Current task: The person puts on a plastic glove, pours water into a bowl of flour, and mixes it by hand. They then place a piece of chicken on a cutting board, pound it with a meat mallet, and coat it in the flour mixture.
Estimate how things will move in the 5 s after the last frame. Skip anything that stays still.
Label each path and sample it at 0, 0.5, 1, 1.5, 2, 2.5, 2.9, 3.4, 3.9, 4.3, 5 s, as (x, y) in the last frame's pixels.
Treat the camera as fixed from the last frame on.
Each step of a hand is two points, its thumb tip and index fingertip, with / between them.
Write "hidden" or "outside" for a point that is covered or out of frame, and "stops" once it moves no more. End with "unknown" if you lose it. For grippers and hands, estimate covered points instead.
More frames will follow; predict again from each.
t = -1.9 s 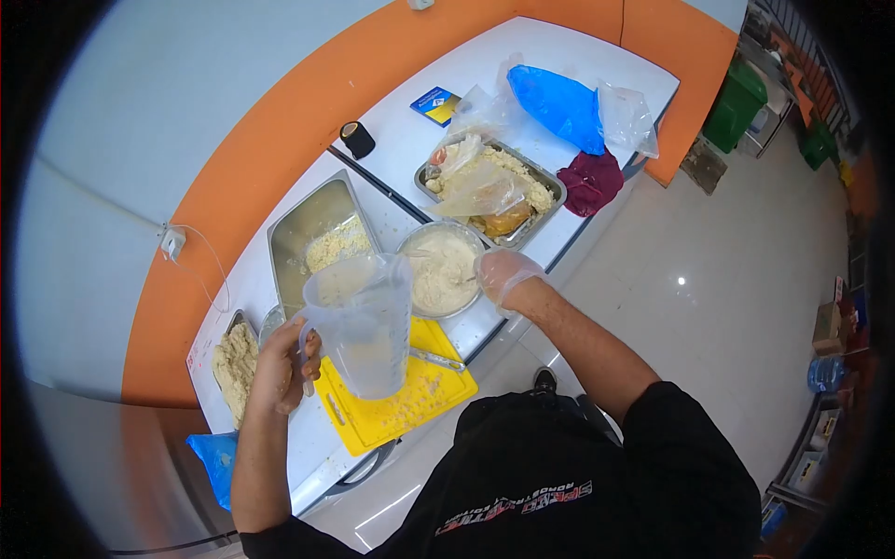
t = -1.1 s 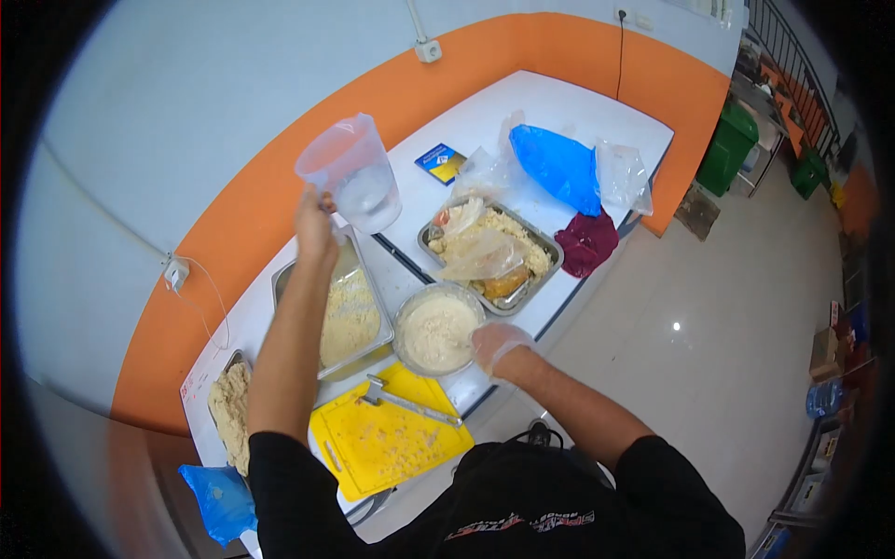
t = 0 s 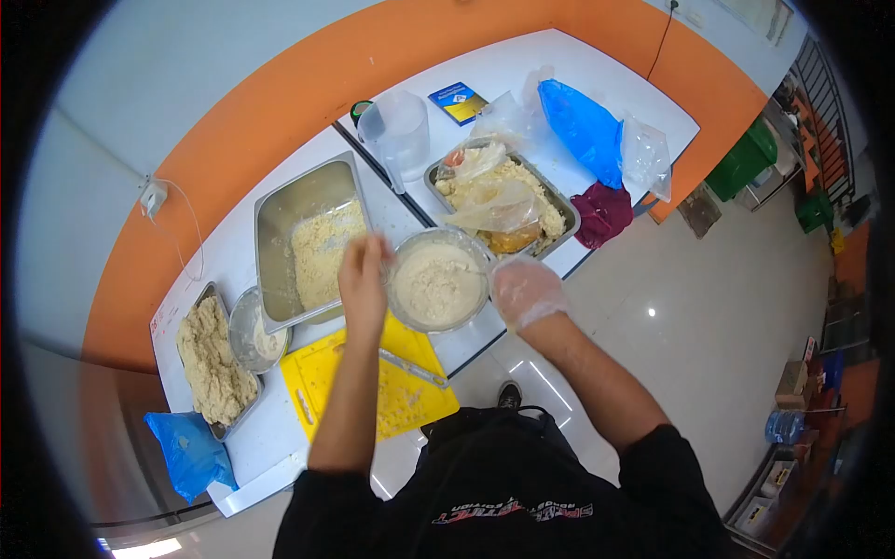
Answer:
metal spoon: (482, 274) (466, 294) (441, 280) (466, 299) (464, 297) (444, 280) (464, 308) (460, 293) (453, 288) (447, 285) (457, 301)
left hand: (378, 240)/(381, 236) (413, 317)/(408, 319) stops
right hand: (501, 282)/(504, 285) (481, 292)/(485, 294) (451, 283)/(456, 280) (489, 289)/(486, 288) (490, 290)/(491, 290) (462, 280)/(465, 277) (486, 296)/(490, 294) (480, 293)/(483, 293) (461, 283)/(460, 279) (468, 283)/(467, 280) (476, 294)/(478, 292)

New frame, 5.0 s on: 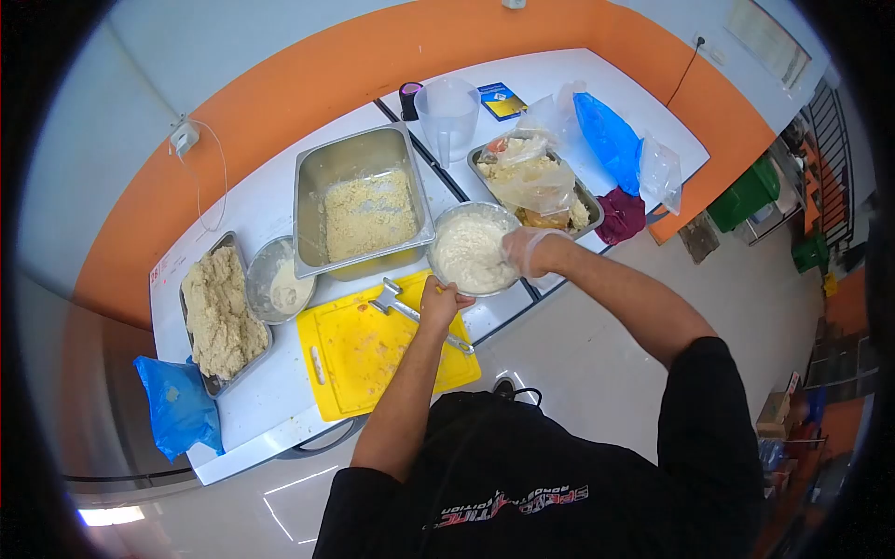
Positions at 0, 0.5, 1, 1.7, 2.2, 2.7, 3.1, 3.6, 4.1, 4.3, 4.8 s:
metal spoon: (501, 263) (477, 249) (500, 237) (501, 236) (505, 263) (488, 257) (492, 256) (496, 238) (512, 255) (494, 244) (506, 235)
right hand: (520, 257)/(520, 257) (497, 248)/(498, 247) (514, 234)/(516, 235) (518, 238)/(518, 233) (526, 252)/(530, 252) (508, 257)/(511, 254) (513, 251)/(514, 249) (514, 241)/(514, 239) (530, 248)/(533, 248) (513, 248)/(513, 245) (524, 233)/(524, 229)

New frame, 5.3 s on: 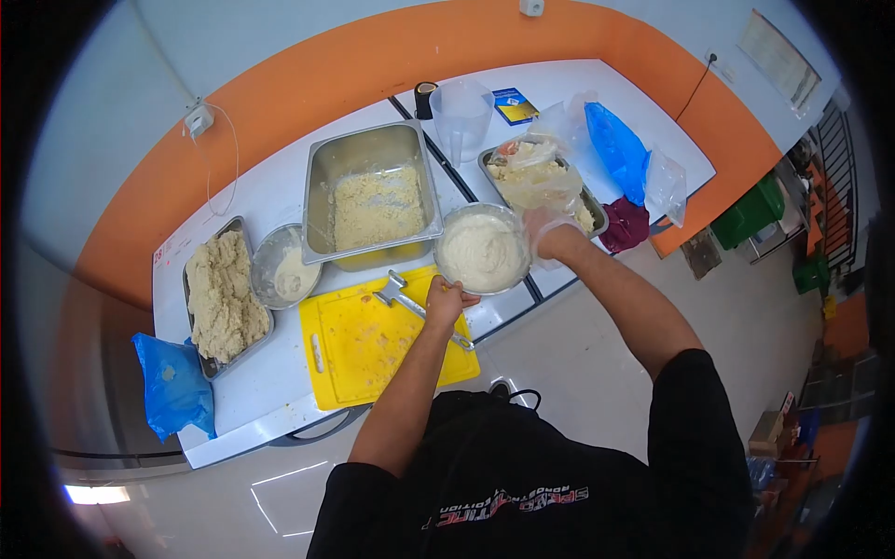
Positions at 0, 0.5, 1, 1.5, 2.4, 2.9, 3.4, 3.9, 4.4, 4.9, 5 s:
metal spoon: (515, 231) (525, 244) (515, 258) (516, 264) (516, 231) (522, 236) (531, 254) (513, 264) (501, 258) (503, 248) (506, 235)
right hand: (531, 232)/(530, 230) (539, 241)/(538, 239) (535, 249)/(537, 246) (535, 255)/(539, 256) (528, 231)/(528, 230) (534, 238)/(536, 236) (541, 252)/(545, 247) (515, 266)/(524, 265) (513, 261)/(515, 262) (515, 249)/(514, 251) (516, 240)/(520, 237)

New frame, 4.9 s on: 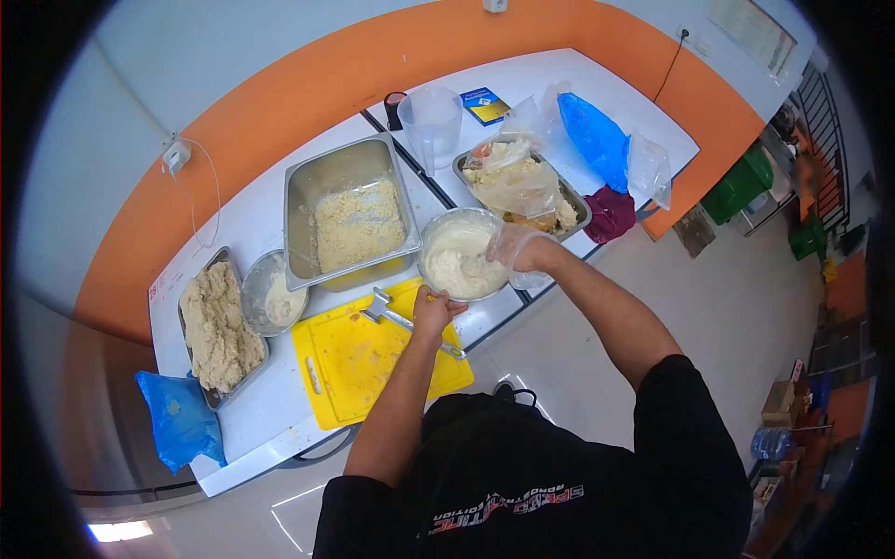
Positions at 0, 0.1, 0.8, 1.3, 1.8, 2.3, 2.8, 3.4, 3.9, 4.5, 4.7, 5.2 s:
metal spoon: (482, 254) (484, 241) (507, 267) (492, 269) (475, 251) (487, 239) (495, 240) (484, 259) (477, 241) (493, 265) (499, 263) (507, 267)
left hand: (448, 286)/(442, 287) (446, 287)/(441, 288) (447, 287)/(441, 289) (445, 283)/(441, 286) (448, 285)/(443, 286) (443, 281)/(441, 284) (443, 281)/(441, 284) (444, 282)/(437, 285) (444, 283)/(438, 286) (444, 283)/(439, 286) (445, 288)/(445, 290) (384, 351)/(387, 349)
right hand: (495, 254)/(495, 255) (495, 245)/(499, 241) (522, 260)/(525, 258) (509, 265)/(513, 267) (490, 258)/(489, 256) (501, 249)/(502, 246) (513, 235)/(510, 234) (486, 262)/(489, 256) (489, 242)/(490, 243) (511, 265)/(513, 268) (519, 262)/(513, 263) (573, 206)/(571, 196)

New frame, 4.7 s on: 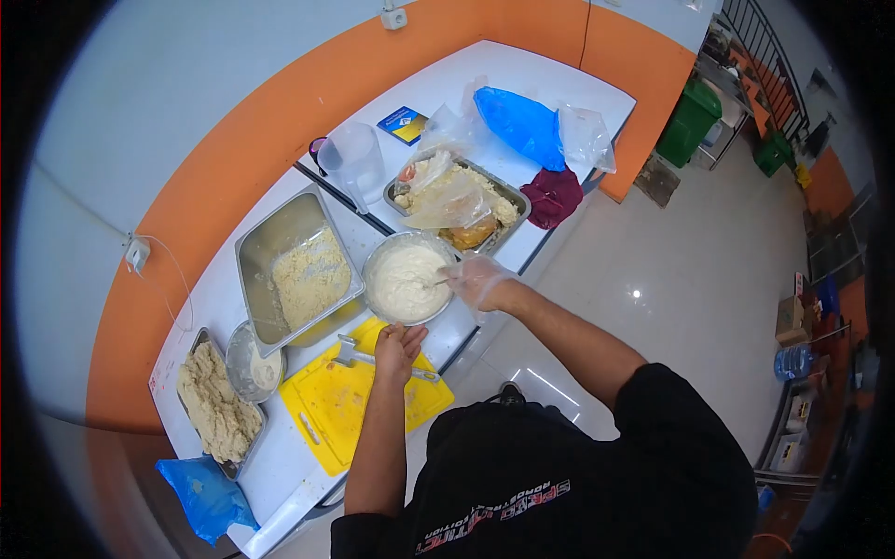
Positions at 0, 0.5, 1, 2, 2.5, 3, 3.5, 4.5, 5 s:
left hand: (400, 319)/(401, 321) (356, 393)/(360, 391) (402, 429)/(383, 417) (376, 490)/(364, 488) (409, 524)/(397, 523) (411, 518)/(400, 517) (410, 526)/(400, 525) (311, 413)/(309, 404) (315, 412)/(318, 408)
right hand: (456, 278)/(452, 280) (488, 210)/(487, 199) (454, 174)/(460, 168) (459, 196)/(460, 195) (471, 208)/(461, 201) (474, 214)/(461, 206) (462, 186)/(464, 182) (306, 394)/(309, 395) (322, 403)/(322, 389)

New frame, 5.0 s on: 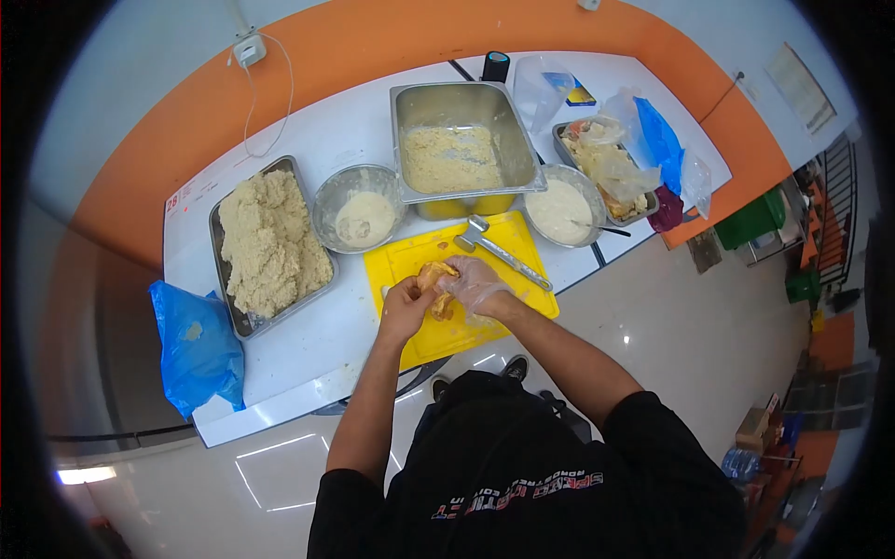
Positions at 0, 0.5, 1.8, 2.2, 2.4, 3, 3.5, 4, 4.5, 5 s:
piece of raw chicken: (436, 285) (433, 265) (437, 280) (437, 280) (437, 280) (437, 280) (437, 280) (434, 284) (438, 281) (443, 280)
metal meat mallet: (499, 253) (499, 253) (453, 272) (444, 285) (444, 290) (465, 299) (443, 286) (465, 274) (478, 281) (467, 268)
left hand: (437, 285)/(435, 283) (433, 265)/(426, 255) (417, 300)/(396, 278) (410, 305)/(392, 282) (409, 303)/(390, 280) (421, 309)/(399, 284) (419, 312)/(401, 285) (424, 304)/(405, 276) (445, 300)/(422, 273) (447, 301)/(423, 275)
right hand: (443, 279)/(443, 266) (436, 264)/(433, 248) (462, 288)/(471, 293) (456, 297)/(459, 297) (453, 298)/(457, 300) (479, 316)/(480, 311) (456, 302)/(458, 296) (475, 293)/(478, 295) (488, 296)/(489, 291) (478, 294)/(478, 281)

